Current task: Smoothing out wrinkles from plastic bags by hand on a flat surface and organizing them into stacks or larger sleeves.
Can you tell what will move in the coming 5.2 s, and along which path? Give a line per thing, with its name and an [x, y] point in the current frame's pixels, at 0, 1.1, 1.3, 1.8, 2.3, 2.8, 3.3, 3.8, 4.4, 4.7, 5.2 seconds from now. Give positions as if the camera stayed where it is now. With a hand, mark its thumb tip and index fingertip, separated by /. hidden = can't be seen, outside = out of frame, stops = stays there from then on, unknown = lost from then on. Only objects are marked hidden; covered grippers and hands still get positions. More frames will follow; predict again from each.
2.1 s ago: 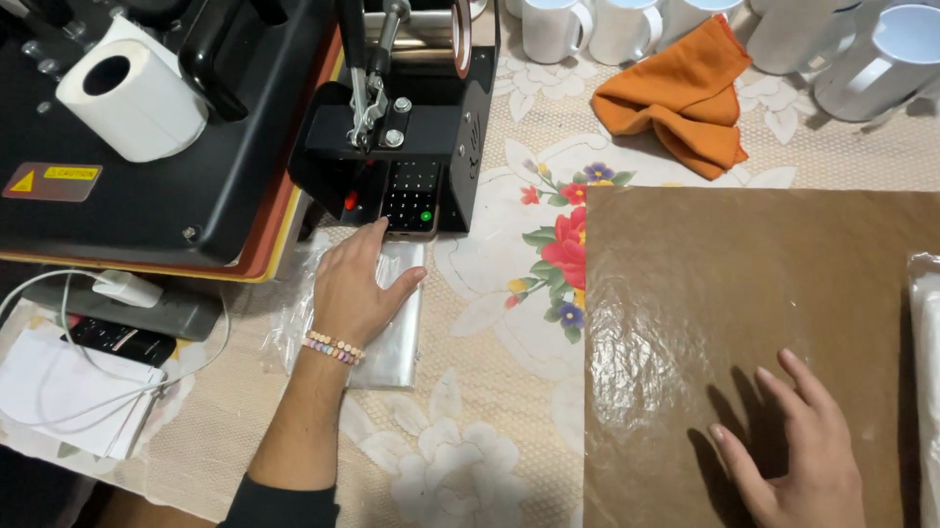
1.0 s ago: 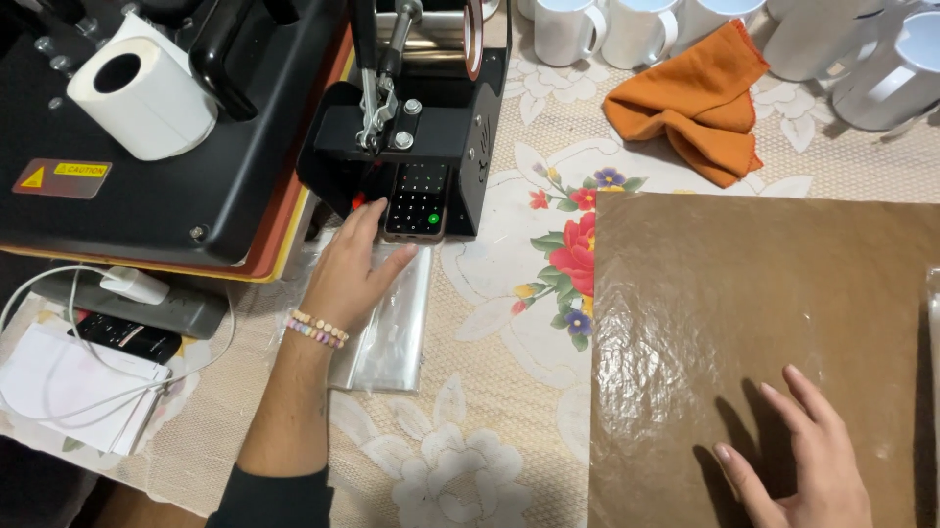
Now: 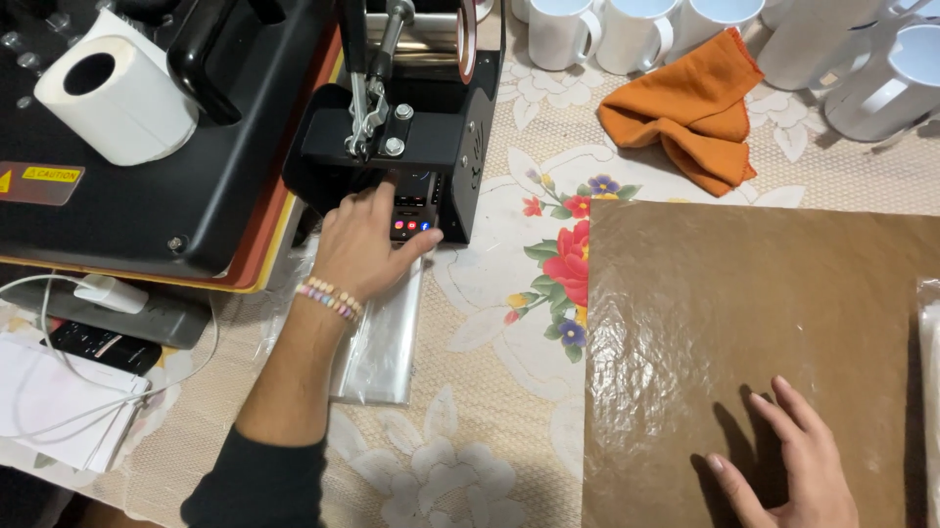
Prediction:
narrow stack of clear plastic bags: [378, 337] [378, 337] [378, 337] [361, 354] [597, 497] [746, 470] [690, 446] [695, 428] [727, 435] [701, 444] [712, 457]
narrow clear plastic wrapper: [378, 333] [378, 333] [378, 333] [355, 361] outside [778, 470] [717, 415] [682, 383] [724, 398] [714, 412] [718, 417]
left hand: [441, 235]/[389, 193] [355, 320]/[301, 318] [358, 320]/[291, 304] [329, 329]/[313, 269] [472, 389]/[471, 276] [694, 412]/[698, 356] [652, 368]/[679, 354] [710, 465]/[731, 443] [700, 455]/[727, 400] [669, 395]/[679, 335] [653, 362]/[703, 328]
right hand: [714, 469]/[757, 394] [707, 479]/[740, 404] [704, 483]/[733, 406] [727, 496]/[760, 420] outside/[863, 484] [838, 517]/[844, 463] [738, 408]/[744, 387] [725, 401]/[729, 386] [787, 383]/[792, 387] [767, 396]/[786, 394] [776, 395]/[778, 385]

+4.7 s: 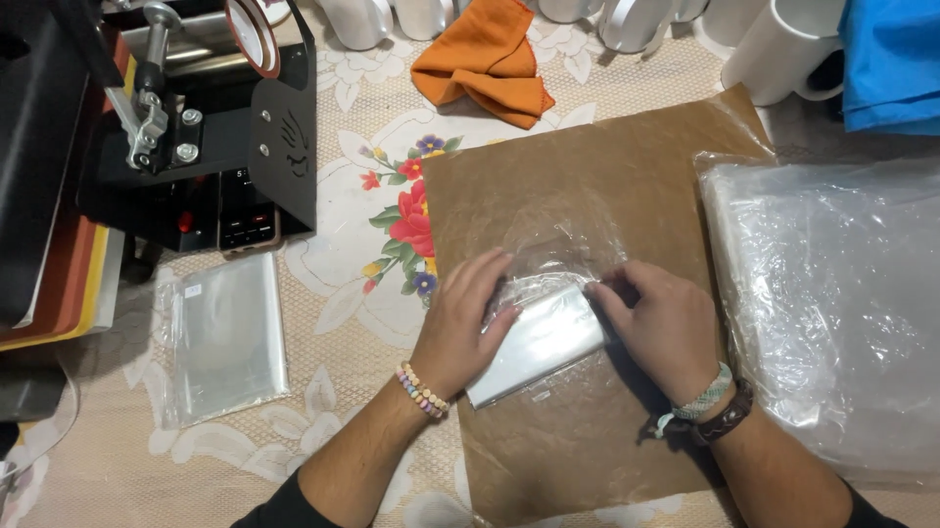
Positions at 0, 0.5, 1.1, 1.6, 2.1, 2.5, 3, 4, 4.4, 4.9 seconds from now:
narrow stack of clear plastic bags: [538, 343] [532, 346] [527, 349] [521, 366] [523, 367] [521, 363] [519, 359] [576, 260] [566, 271] [565, 270]
narrow clear plastic wrapper: [540, 312] [532, 313] [533, 332] [528, 352] [533, 354] [530, 351] [528, 348] [434, 198] [440, 225] [440, 225]
left hand: [517, 312]/[512, 258] [493, 287]/[517, 244] [557, 278]/[586, 268] [556, 287]/[578, 285] [537, 293]/[560, 292] [636, 358]/[620, 352] [458, 400]/[427, 362] [370, 208]/[361, 207] [423, 331]/[407, 290] [237, 340]/[159, 334]
right hand: [594, 289]/[609, 282] [596, 284]/[595, 275] [607, 293]/[627, 291] [573, 327]/[558, 306] [555, 358]/[567, 308] [548, 360]/[552, 317] [549, 384]/[562, 339] [600, 277]/[592, 258] [592, 295]/[587, 269] [591, 297]/[591, 267]

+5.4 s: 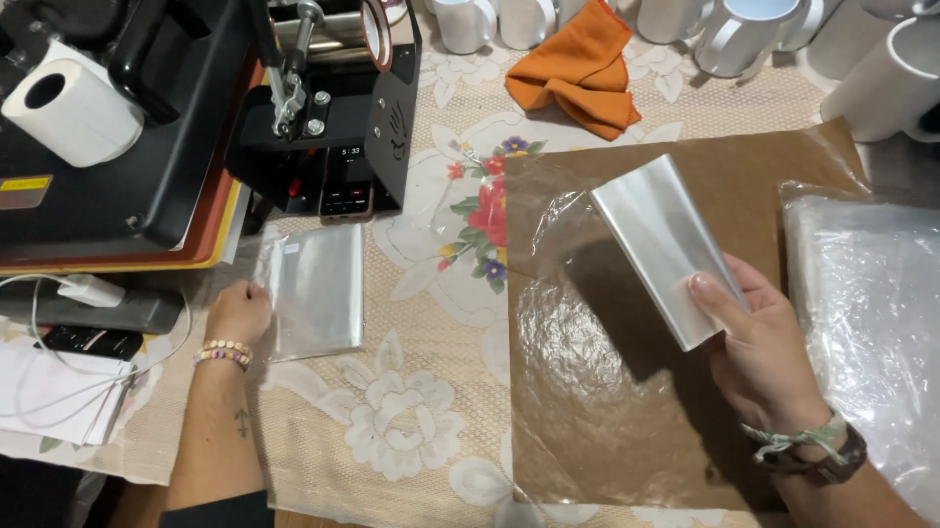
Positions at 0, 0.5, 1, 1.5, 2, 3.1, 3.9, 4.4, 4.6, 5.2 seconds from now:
narrow stack of clear plastic bags: [670, 249] [498, 175] [515, 203] stops
wide stack of clear plastic bags: [317, 290] [316, 292] [308, 296] [531, 355] [595, 341] [578, 345] [547, 379] [537, 386] stops
clear plastic wrapper with white sticker: [311, 290] [312, 292] [304, 296] [527, 358] [595, 343] [583, 343] [547, 374] [537, 382] [535, 389] [530, 383]
left hand: [260, 289]/[269, 306] [278, 292]/[269, 289] [264, 287]/[259, 291] [523, 464]/[514, 456] [495, 337]/[483, 307] [499, 338]/[521, 363] [494, 325]/[493, 329] [483, 337]/[496, 333] [482, 325]/[483, 328] [483, 337]/[488, 343]
right hand: [690, 287]/[684, 256] [543, 210]/[518, 190] [525, 327]/[525, 252] [591, 316]/[555, 284] [675, 313]/[645, 285] [632, 358]/[626, 308] [603, 410]/[563, 389] [549, 390]/[557, 361] [512, 318]/[507, 306] [490, 312]/[497, 313]

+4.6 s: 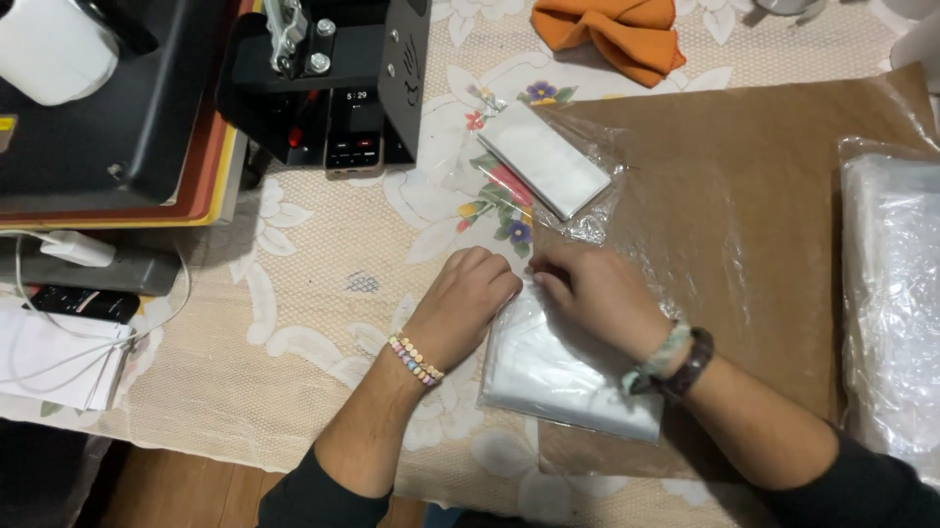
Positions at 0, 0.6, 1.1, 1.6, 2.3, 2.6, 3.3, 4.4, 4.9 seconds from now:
wide stack of clear plastic bags: [570, 367] [566, 361] [569, 362] [568, 363] [563, 363] [564, 363] [562, 364] [553, 365] [548, 360]
clear plastic wrapper with white sticker: [567, 364] [562, 358] [566, 359] [568, 360] [563, 361] [564, 361] [562, 361] [550, 361] [545, 356]
left hand: [508, 295]/[509, 299] [512, 309]/[517, 315] [517, 327]/[522, 308] [524, 310]/[511, 307] [520, 316]/[517, 325] [510, 328]/[522, 300] [493, 325]/[504, 331] [504, 345]/[495, 342] [489, 353]/[472, 341]
right hand: [541, 289]/[535, 275] [515, 282]/[523, 282] [505, 278]/[529, 289] [516, 288]/[530, 289] stops

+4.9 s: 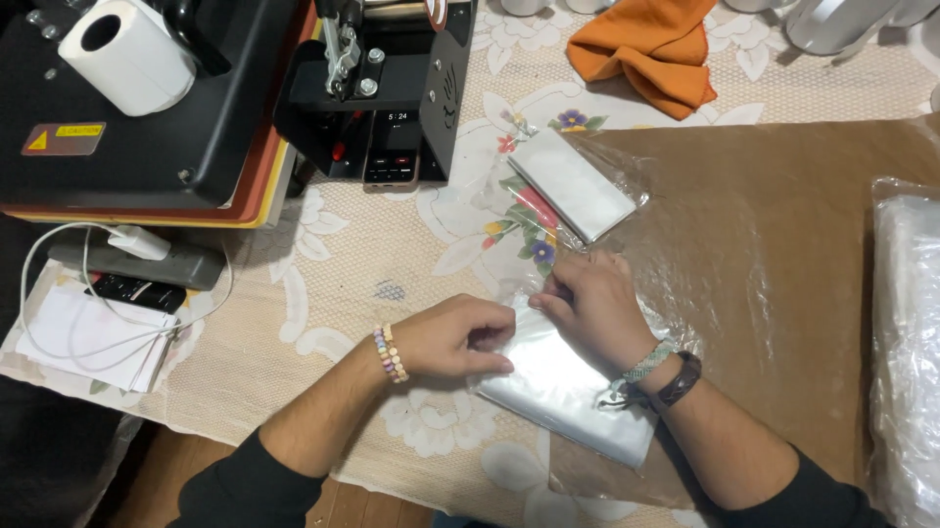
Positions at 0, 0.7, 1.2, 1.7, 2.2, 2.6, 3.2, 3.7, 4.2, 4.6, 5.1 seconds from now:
wide stack of clear plastic bags: [567, 378] [566, 380] [567, 376] [561, 370] [552, 357] [544, 349] [540, 361] [543, 318] [541, 365] [547, 371] [524, 306]
clear plastic wrapper with white sticker: [564, 374] [557, 376] [558, 371] [553, 364] [546, 352] [541, 335] [534, 344] [544, 310] [544, 365] [551, 370] [539, 302]
left hand: [509, 366]/[494, 353] [480, 336]/[484, 336] [487, 319]/[503, 301] [491, 293]/[496, 299] [472, 295]/[502, 310] [481, 289]/[481, 279] [505, 300]/[478, 274] [492, 348]/[483, 328] [517, 425]/[529, 411] [518, 405]/[529, 394] [471, 332]/[474, 308]
right hand: [534, 300]/[550, 301] [503, 329]/[506, 322] [518, 303]/[523, 300] [525, 302]/[530, 300] [522, 307]/[528, 302] [549, 288]/[577, 253] [543, 306]/[564, 309] [537, 358]/[547, 346] [591, 334]/[603, 300] [590, 306]/[607, 317] [660, 285]/[615, 273]

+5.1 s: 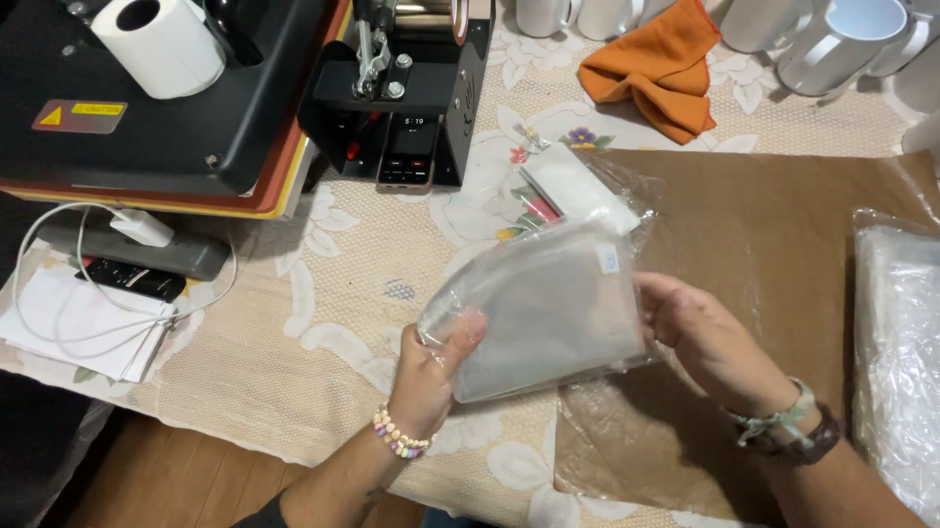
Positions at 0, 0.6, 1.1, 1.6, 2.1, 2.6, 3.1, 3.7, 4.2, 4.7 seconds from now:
wide stack of clear plastic bags: [532, 311] [518, 308] [293, 355] [379, 325] [668, 345] [658, 345] [681, 401] [665, 394] [658, 380] [665, 379]
clear plastic wrapper with white sticker: [552, 305] [640, 243] [427, 314] [402, 252] stops
left hand: [481, 333]/[481, 311] [465, 318]/[455, 294] [236, 371]/[272, 316] [323, 336]/[337, 303] [639, 392]/[652, 376] [613, 300]/[607, 253] [624, 345]/[638, 342] [615, 342]/[628, 321] [609, 360]/[609, 364] [610, 366]/[615, 363]
right hand: [662, 295]/[617, 284] [735, 227]/[694, 233] [485, 233]/[470, 259] [466, 266]/[482, 235] [756, 338]/[646, 311] [672, 350]/[651, 317] [686, 400]/[653, 364] [674, 381]/[650, 356] [654, 401]/[648, 351] [660, 383]/[651, 351]

